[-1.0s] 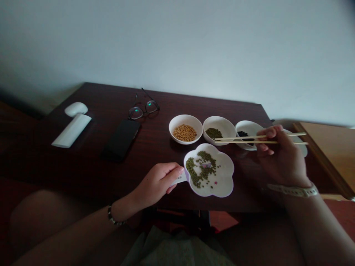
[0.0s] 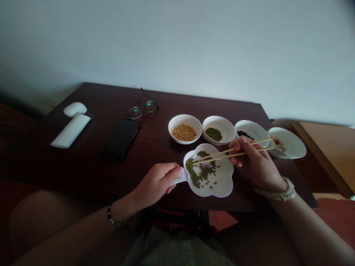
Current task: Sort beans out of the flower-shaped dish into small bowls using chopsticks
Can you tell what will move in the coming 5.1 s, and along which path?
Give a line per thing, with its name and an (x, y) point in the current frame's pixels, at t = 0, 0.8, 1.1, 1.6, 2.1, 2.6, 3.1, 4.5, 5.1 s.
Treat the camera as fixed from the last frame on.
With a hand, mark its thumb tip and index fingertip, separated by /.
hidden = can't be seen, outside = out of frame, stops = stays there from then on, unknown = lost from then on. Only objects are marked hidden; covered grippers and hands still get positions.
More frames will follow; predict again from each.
pair of wooden chopsticks: (233, 152) (263, 138) (257, 140) (235, 155) (234, 156) (236, 155) stops
right hand: (241, 137)/(237, 150) (274, 126)/(273, 136) (268, 127)/(265, 139) (239, 140)/(235, 155) (239, 139)/(235, 153) (241, 138)/(238, 152) (244, 136)/(242, 150) (243, 136)/(240, 149) (242, 137)/(239, 149)

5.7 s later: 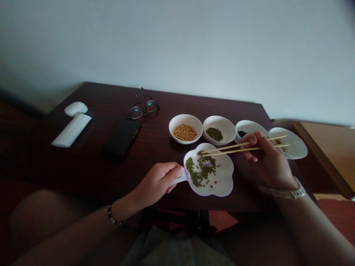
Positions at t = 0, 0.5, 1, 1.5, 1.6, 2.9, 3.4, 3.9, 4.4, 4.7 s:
pair of wooden chopsticks: (245, 147) (260, 140) (238, 153) stops
right hand: (257, 131)/(255, 144) (270, 127)/(268, 139) (243, 136)/(241, 150) (244, 136)/(241, 151) (243, 137)/(239, 152) (245, 137)/(242, 152) stops

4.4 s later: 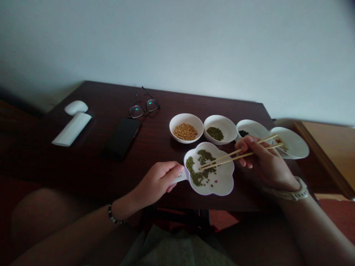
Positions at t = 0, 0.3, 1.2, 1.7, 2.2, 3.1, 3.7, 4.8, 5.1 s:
pair of wooden chopsticks: (240, 154) (239, 154) (242, 153) (240, 154) (258, 142) (239, 154) (263, 139) (238, 152) (248, 147)
right hand: (245, 137)/(244, 152) (244, 137)/(242, 153) (247, 136)/(247, 150) (246, 137)/(245, 151) (269, 127)/(269, 140) (244, 137)/(242, 152) (274, 126)/(277, 135) (245, 137)/(241, 151) (260, 131)/(258, 143)

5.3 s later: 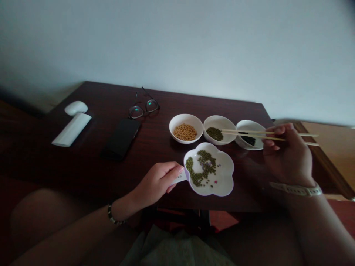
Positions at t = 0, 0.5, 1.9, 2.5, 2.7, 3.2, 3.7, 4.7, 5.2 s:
pair of wooden chopsticks: (270, 136) (252, 146) (244, 149) (245, 148) (249, 146) (253, 145) (248, 149) (245, 149) (242, 150)
right hand: (283, 123)/(281, 135) (263, 129)/(259, 143) (250, 134)/(248, 147) (254, 132)/(251, 146) (260, 129)/(257, 143) (264, 128)/(264, 142) (256, 132)/(254, 146) (253, 132)/(252, 147) (250, 134)/(248, 147)

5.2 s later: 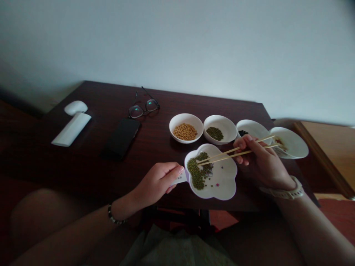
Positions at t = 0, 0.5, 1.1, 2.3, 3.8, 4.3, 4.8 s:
pair of wooden chopsticks: (237, 151) (238, 152) (239, 151) (257, 141) (238, 153) stops
right hand: (245, 136)/(243, 149) (245, 136)/(242, 149) (245, 136)/(244, 148) (267, 128)/(267, 138) (243, 137)/(242, 151) (247, 135)/(246, 149) (249, 135)/(247, 149)

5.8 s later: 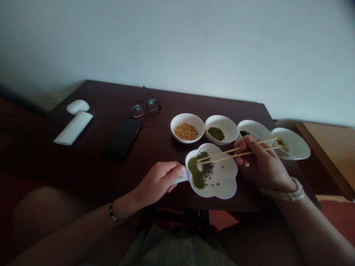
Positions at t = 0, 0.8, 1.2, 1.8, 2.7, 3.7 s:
pair of wooden chopsticks: (239, 151) (241, 150) (269, 137) (240, 155) stops
right hand: (246, 137)/(244, 150) (251, 134)/(250, 148) (283, 126)/(282, 136) (246, 138)/(244, 152) (243, 138)/(241, 153) (246, 138)/(243, 152)

